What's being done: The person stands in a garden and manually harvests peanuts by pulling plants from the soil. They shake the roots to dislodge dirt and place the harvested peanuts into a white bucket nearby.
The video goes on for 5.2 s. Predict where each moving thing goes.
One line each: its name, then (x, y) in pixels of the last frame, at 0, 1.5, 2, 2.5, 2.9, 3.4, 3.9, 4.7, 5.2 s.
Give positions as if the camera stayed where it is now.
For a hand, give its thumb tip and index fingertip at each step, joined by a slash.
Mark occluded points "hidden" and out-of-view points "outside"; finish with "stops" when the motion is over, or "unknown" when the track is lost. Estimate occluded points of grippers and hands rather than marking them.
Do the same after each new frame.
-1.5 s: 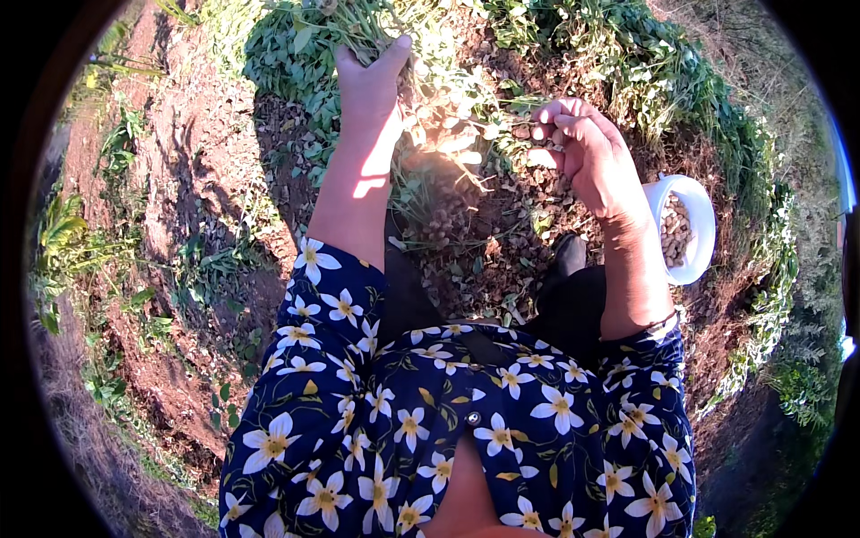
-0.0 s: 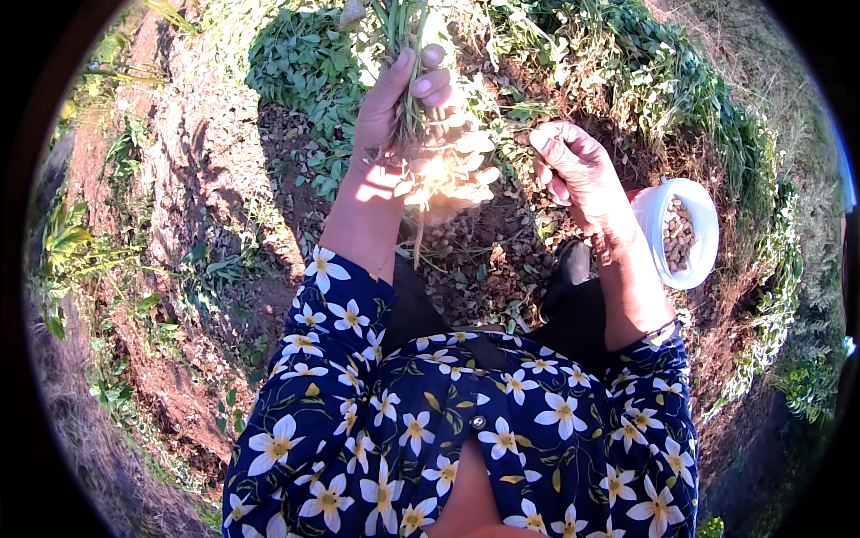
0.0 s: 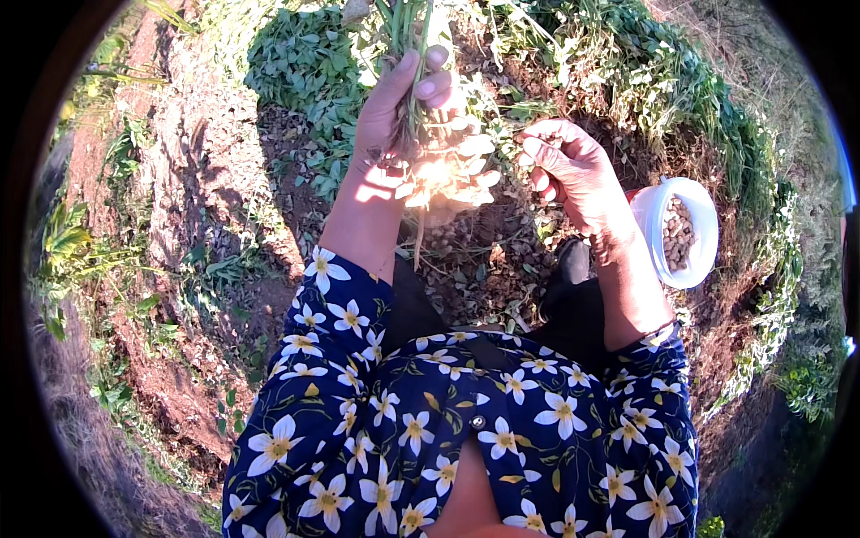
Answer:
leafy peanut plant with roots and pods: (422, 118) (403, 123) (420, 131) (439, 136) (411, 127) (420, 129) (446, 111) (483, 119) (476, 113)
left hand: (408, 55)/(437, 55) (374, 45)/(408, 42) (391, 54)/(432, 30) (418, 62)/(462, 40) (377, 54)/(428, 24) (399, 55)/(442, 33) (442, 73)/(452, 50) (469, 66)/(509, 67) (490, 109)/(498, 77)
right hand: (536, 141)/(529, 133) (582, 127)/(579, 123) (537, 141)/(536, 135) (497, 158)/(487, 162) (538, 144)/(520, 147) (591, 165)/(579, 167) (663, 153)/(666, 140) (523, 140)/(517, 117) (498, 142)/(505, 112)

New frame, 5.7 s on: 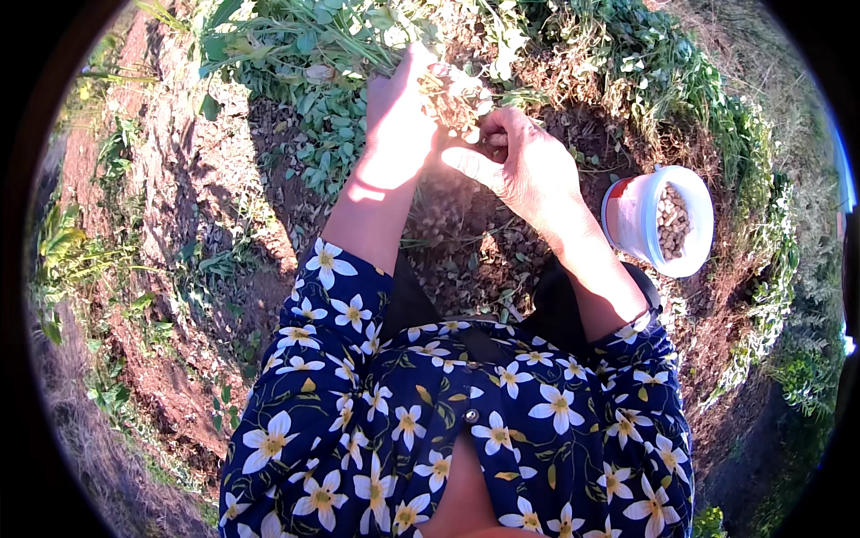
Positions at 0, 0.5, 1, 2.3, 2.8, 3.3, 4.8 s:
leafy peanut plant with roots and pods: (410, 74) (399, 72) (392, 81) (426, 98) (441, 100) (433, 97) (439, 109)
left hand: (445, 85)/(433, 57) (387, 26)/(399, 42) (353, 28)/(383, 27) (404, 33)/(438, 41) (438, 42)/(458, 63) (427, 35)/(429, 69) (433, 39)/(427, 74)
right hand: (454, 161)/(494, 141) (470, 166)/(465, 150) (530, 127)/(519, 130) (498, 113)/(485, 115) (562, 99)/(554, 96) (482, 137)/(484, 130) (482, 134)/(475, 148)

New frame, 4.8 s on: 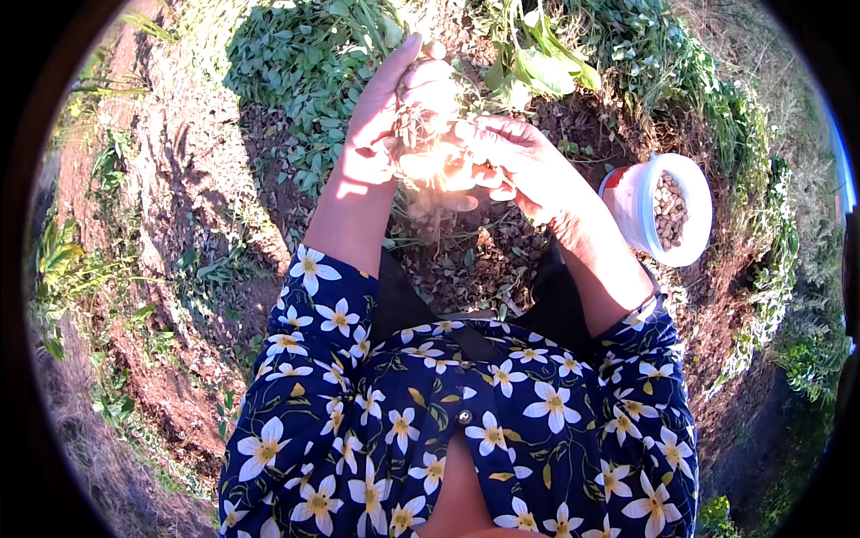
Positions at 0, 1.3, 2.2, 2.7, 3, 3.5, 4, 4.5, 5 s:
leafy peanut plant with roots and pods: (423, 105) (440, 95) (394, 87) (404, 91) (361, 91) (411, 94) (375, 82) (438, 83) (423, 80)
left hand: (415, 34)/(410, 70) (428, 52)/(446, 55) (369, 30)/(383, 41) (394, 28)/(412, 39) (344, 32)/(360, 34) (394, 29)/(412, 43) (365, 32)/(368, 50) (414, 53)/(448, 50) (447, 103)/(458, 53)
right hand: (469, 128)/(463, 143) (484, 136)/(479, 115) (467, 137)/(450, 138) (470, 172)/(462, 153) (642, 108)/(620, 92) (453, 148)/(447, 140) (626, 149)/(625, 155) (521, 144)/(512, 112) (453, 153)/(461, 107)

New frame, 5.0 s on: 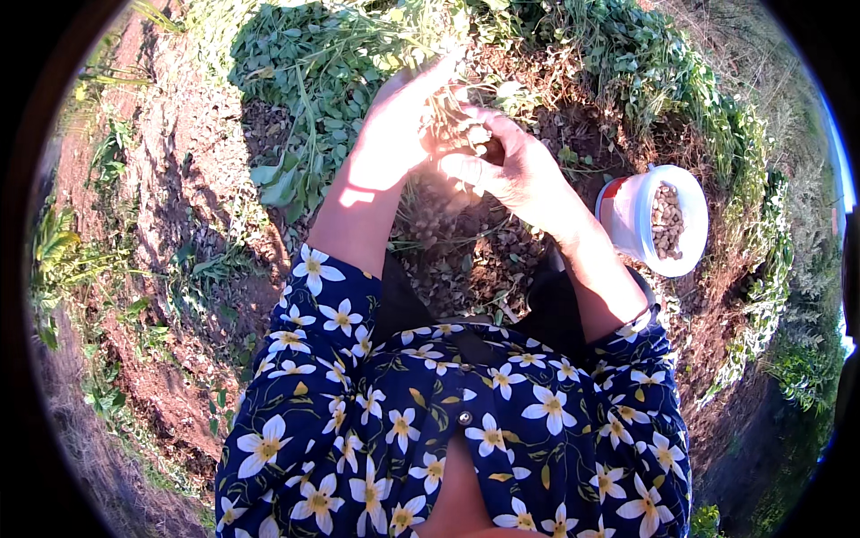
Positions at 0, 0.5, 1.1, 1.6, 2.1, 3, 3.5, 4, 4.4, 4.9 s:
leafy peanut plant with roots and pods: (430, 87) (439, 95) (431, 107) (439, 95) (414, 90) (405, 85) (393, 100) (442, 107) (448, 108) (467, 112)
left hand: (452, 111)/(465, 63) (447, 86)/(449, 49) (414, 44)/(429, 68) (444, 56)/(453, 67) (407, 41)/(424, 53) (392, 38)/(415, 50) (373, 33)/(388, 65) (432, 41)/(443, 71) (431, 58)/(443, 73) (450, 79)/(477, 73)
right hand: (457, 161)/(466, 115) (499, 134)/(495, 118) (500, 121)/(485, 121) (503, 121)/(503, 102) (475, 183)/(467, 149) (511, 155)/(519, 150) (634, 143)/(641, 128) (483, 125)/(482, 110) (482, 130)/(484, 106) (492, 121)/(503, 107)

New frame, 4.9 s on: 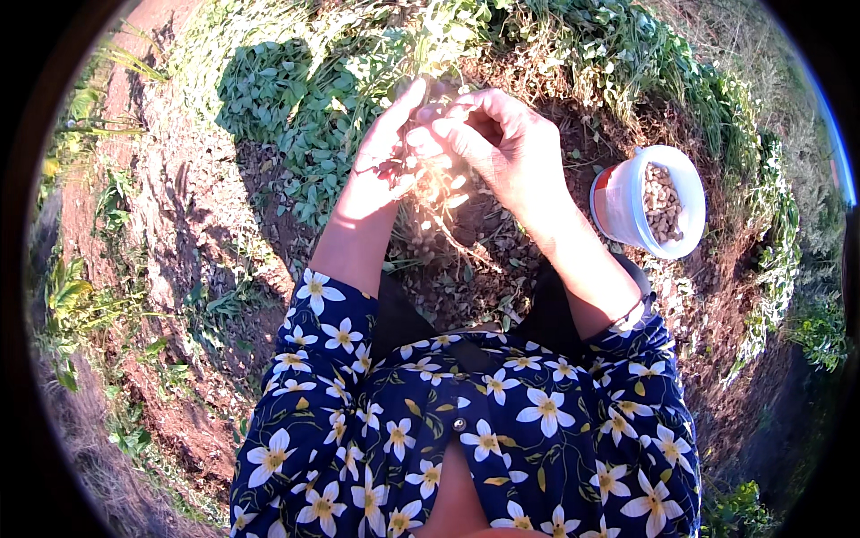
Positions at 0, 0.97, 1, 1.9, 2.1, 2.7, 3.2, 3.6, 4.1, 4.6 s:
leafy peanut plant with roots and pods: (430, 128) (477, 130) (479, 130) (418, 105) (400, 85) (406, 114) (483, 78) (620, 6) hidden hidden
left hand: (411, 99)/(437, 88) (495, 99)/(500, 113) (487, 101)/(491, 115) (434, 112)/(423, 65) (408, 106)/(415, 65) (413, 118)/(419, 85) (402, 90)/(411, 82) (389, 89)/(396, 87) (295, 94)/(310, 91) (277, 106)/(286, 104)
right hand: (449, 134)/(460, 118) (555, 88)/(542, 87) (589, 89)/(575, 88) (456, 156)/(459, 126) (489, 133)/(471, 117) (487, 127)/(484, 123) (497, 104)/(492, 99) (627, 32)/(644, 51) (423, 213)/(430, 207) (411, 213)/(427, 199)

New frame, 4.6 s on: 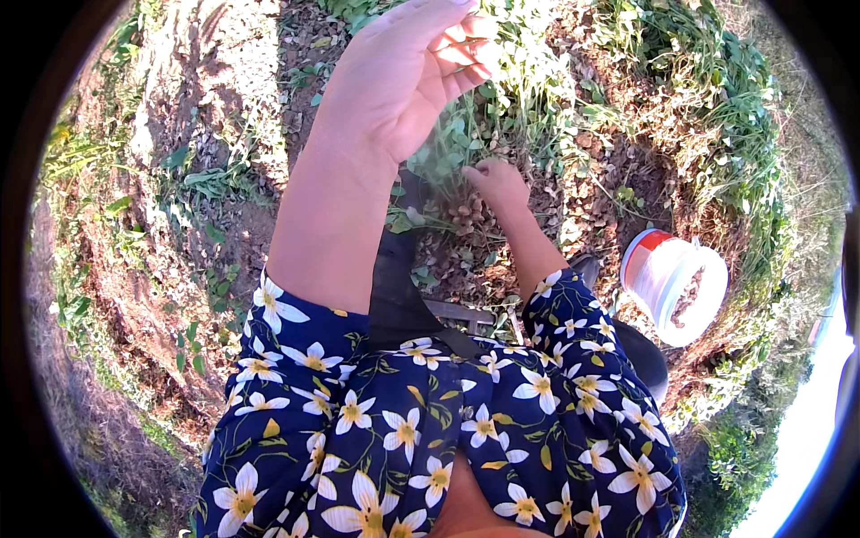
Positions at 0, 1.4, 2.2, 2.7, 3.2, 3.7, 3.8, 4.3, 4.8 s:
leafy peanut plant with roots and pods: (454, 172) (768, 206) (630, 109) (637, 140) (619, 119) (625, 163) (621, 171) (570, 223) (533, 183)
left hand: outside/(478, 1) (591, 128)/(604, 85) (580, 156)/(606, 78) (614, 176)/(640, 113) (636, 121)/(639, 114) (639, 171)/(646, 170) (626, 180)/(635, 172) (618, 245)/(599, 192) (577, 173)/(570, 161)
right hand: (473, 175)/(493, 167) (738, 232)/(745, 207) (696, 220)/(691, 177) (638, 162)/(657, 131) (665, 187)/(676, 142) (646, 197)/(669, 172) (653, 202)/(670, 179) (624, 276)/(623, 245) (730, 333)/(717, 313)

